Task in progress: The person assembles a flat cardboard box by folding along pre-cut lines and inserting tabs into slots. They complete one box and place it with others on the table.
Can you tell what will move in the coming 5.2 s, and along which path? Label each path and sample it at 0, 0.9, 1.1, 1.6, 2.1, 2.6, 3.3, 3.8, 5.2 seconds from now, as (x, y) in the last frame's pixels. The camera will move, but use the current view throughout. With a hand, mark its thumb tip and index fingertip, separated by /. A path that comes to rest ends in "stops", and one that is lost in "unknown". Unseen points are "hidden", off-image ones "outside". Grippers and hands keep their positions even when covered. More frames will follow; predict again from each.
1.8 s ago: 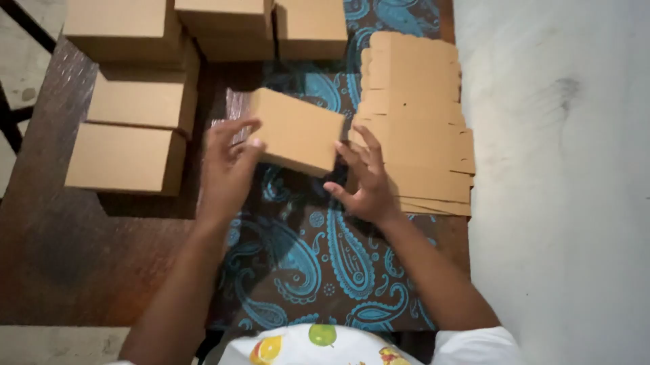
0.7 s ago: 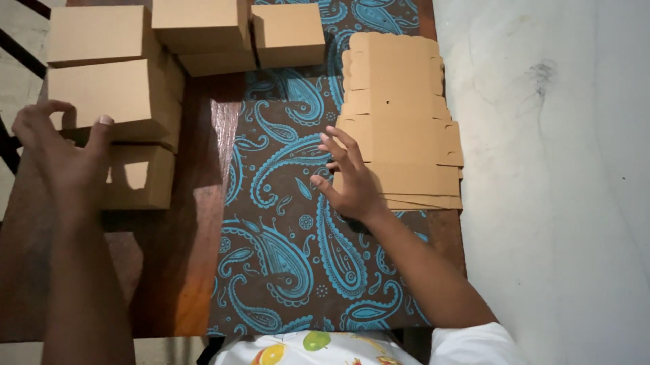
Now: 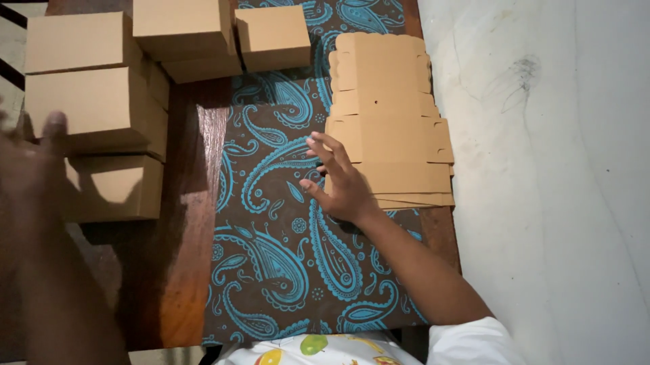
flat die-cut cardboard box blank: (382, 106) (382, 106) (382, 106) (378, 106) (378, 104) (379, 97) (375, 99) (379, 105) (493, 93)
left hand: (58, 116)/(4, 111) (311, 180)/(315, 158) (310, 178)/(314, 158) (310, 177)/(315, 154) (342, 215)/(352, 182) stops
right hand: (303, 181)/(307, 142) (362, 204)/(357, 141) (362, 204)/(358, 149) (404, 136)/(400, 143) (391, 152)/(391, 156) (417, 140)/(412, 147) (365, 160)/(364, 159) (368, 158)/(362, 147) (559, 138)/(571, 114)

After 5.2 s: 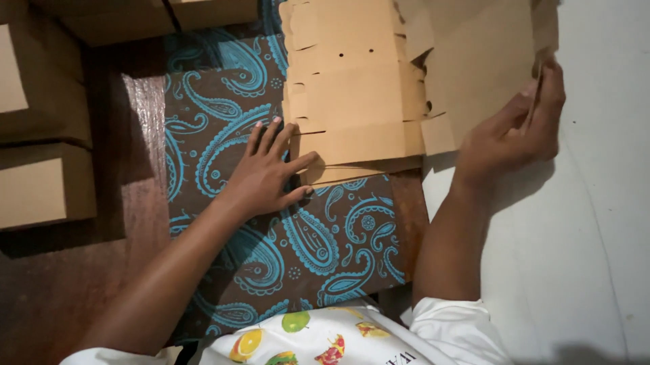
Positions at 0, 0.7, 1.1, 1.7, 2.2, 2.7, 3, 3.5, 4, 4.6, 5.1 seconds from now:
flat die-cut cardboard box blank: (472, 46) (345, 53) (347, 63) (386, 52) (421, 52) (464, 43) (364, 72) (255, 123) (247, 167) (266, 175) (260, 173)
left hand: (310, 189)/(318, 154) (314, 191)/(313, 157) (312, 191)/(315, 157) (315, 192)/(315, 155) (310, 186)/(313, 153) (313, 194)/(311, 136) (262, 132)/(286, 117) (196, 130)/(195, 121) (191, 113)/(177, 98) (212, 116)/(181, 98) (219, 118)/(206, 68)
right hand: (539, 92)/(553, 65) (358, 130)/(336, 97) (409, 127)/(388, 107) (429, 121)/(420, 101) (430, 138)/(453, 122) (444, 132)/(472, 135) (379, 143)/(389, 121) (333, 240)/(322, 235) (347, 157)/(341, 142) (307, 98)/(297, 86) (285, 96)/(279, 64)

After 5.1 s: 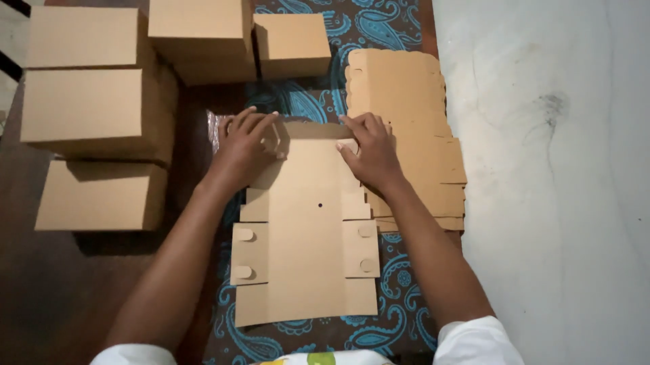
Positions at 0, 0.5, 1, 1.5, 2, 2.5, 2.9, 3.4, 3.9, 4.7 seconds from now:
flat die-cut cardboard box blank: (306, 214) (305, 217) (305, 225) (304, 233) (309, 236) (309, 235) (311, 234) (319, 235) (316, 225) (317, 223)
left hand: (278, 159)/(276, 116) (263, 150)/(271, 128) (272, 167)/(282, 153) (282, 174)/(294, 162) (298, 181)/(303, 170) (279, 171)/(284, 166) (276, 169)/(279, 162) (281, 172)/(279, 162) (267, 147)/(257, 138) (267, 150)/(264, 132)
right hand: (340, 148)/(340, 120) (349, 148)/(338, 127) (350, 156)/(334, 152) (322, 175)/(317, 167) (315, 179)/(314, 170) (332, 175)/(334, 169) (347, 178)/(344, 166) (353, 164)/(343, 149) (354, 144)/(359, 132) (349, 150)/(350, 139)

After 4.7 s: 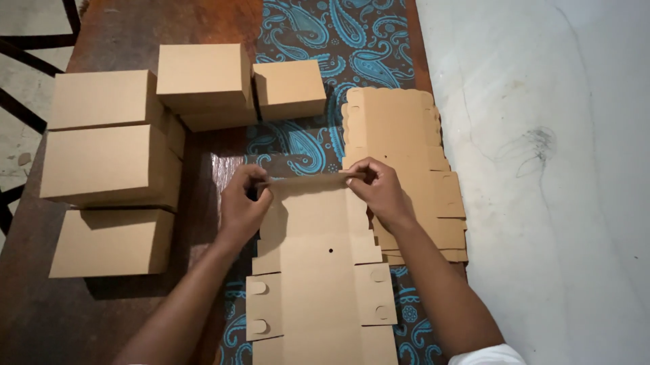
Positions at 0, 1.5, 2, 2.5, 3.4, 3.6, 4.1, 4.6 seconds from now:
flat die-cut cardboard box blank: (317, 259) (304, 251) (306, 250) (305, 253) (314, 233) (319, 216) (310, 221) (315, 224)
left hand: (266, 188)/(263, 172) (268, 184)/(264, 164) (268, 185)/(265, 162) (264, 183)/(259, 166) (266, 187)/(265, 164) (324, 251)/(328, 235) (296, 328)/(306, 334) (308, 238)/(311, 201)
right hand: (345, 186)/(346, 175) (348, 178)/(366, 159) (349, 179)/(364, 162) (348, 178)/(363, 165) (364, 164)/(368, 148) (376, 162)/(377, 157) (361, 247)/(362, 249) (331, 220)/(324, 199)

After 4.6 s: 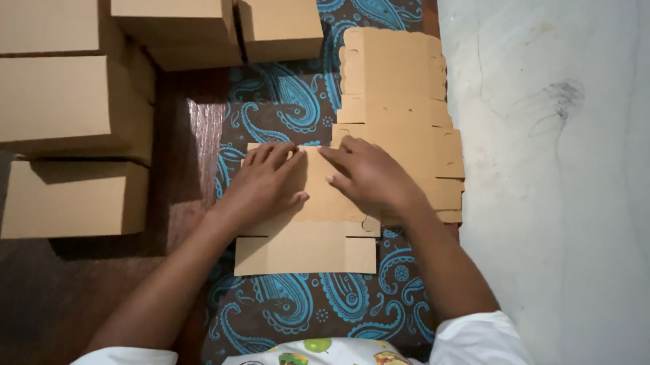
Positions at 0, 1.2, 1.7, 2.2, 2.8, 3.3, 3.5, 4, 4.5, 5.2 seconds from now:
flat die-cut cardboard box blank: (309, 182) (308, 184) (309, 190) (304, 153) (293, 177) (298, 191) (304, 195) (305, 187) stops
left hand: (301, 197)/(305, 157) (276, 175)/(274, 143) (269, 168)/(273, 137) (314, 221)/(318, 204) (324, 224)/(330, 207) (314, 260)/(327, 239) (299, 211)/(306, 180) (300, 190)/(297, 173) (299, 188)/(292, 159) (269, 176)/(255, 152)
right hand: (328, 178)/(320, 155) (346, 181)/(351, 145) (340, 199)/(312, 136) (351, 143)/(358, 119) (341, 223)/(329, 208) (333, 247)/(330, 237) (320, 267)/(320, 245) (308, 184)/(302, 167) (305, 184)/(303, 164) (347, 157)/(349, 160)

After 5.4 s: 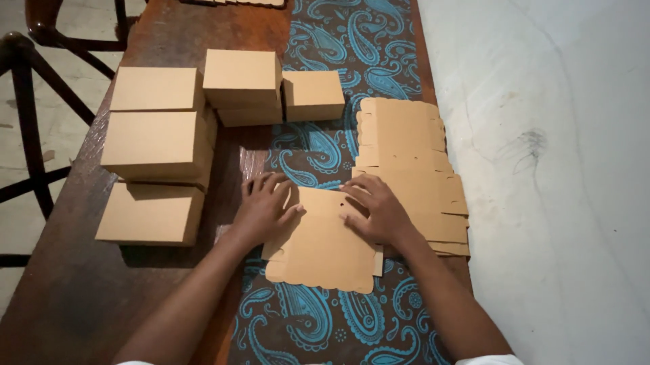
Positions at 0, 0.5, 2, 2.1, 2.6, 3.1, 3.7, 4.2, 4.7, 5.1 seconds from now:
flat die-cut cardboard box blank: (325, 221) (324, 221) (324, 171) (324, 171) (322, 175) (330, 187) (332, 190) (329, 223) stops
left hand: (300, 208)/(293, 186) (291, 194)/(295, 183) (259, 185)/(259, 164) (266, 185)/(269, 168) (309, 234)/(311, 219) (312, 229)/(311, 210) (293, 242)/(310, 214) (318, 234)/(320, 224) (349, 173)/(353, 147) (352, 162)/(359, 139)
right hand: (343, 217)/(340, 190) (331, 267)/(300, 228) (347, 218)/(337, 177) (348, 256)/(324, 209) (349, 226)/(341, 219) (335, 239)/(332, 208) (360, 248)/(332, 219) (351, 319)/(338, 298) (362, 201)/(373, 172) (360, 205)/(382, 164)

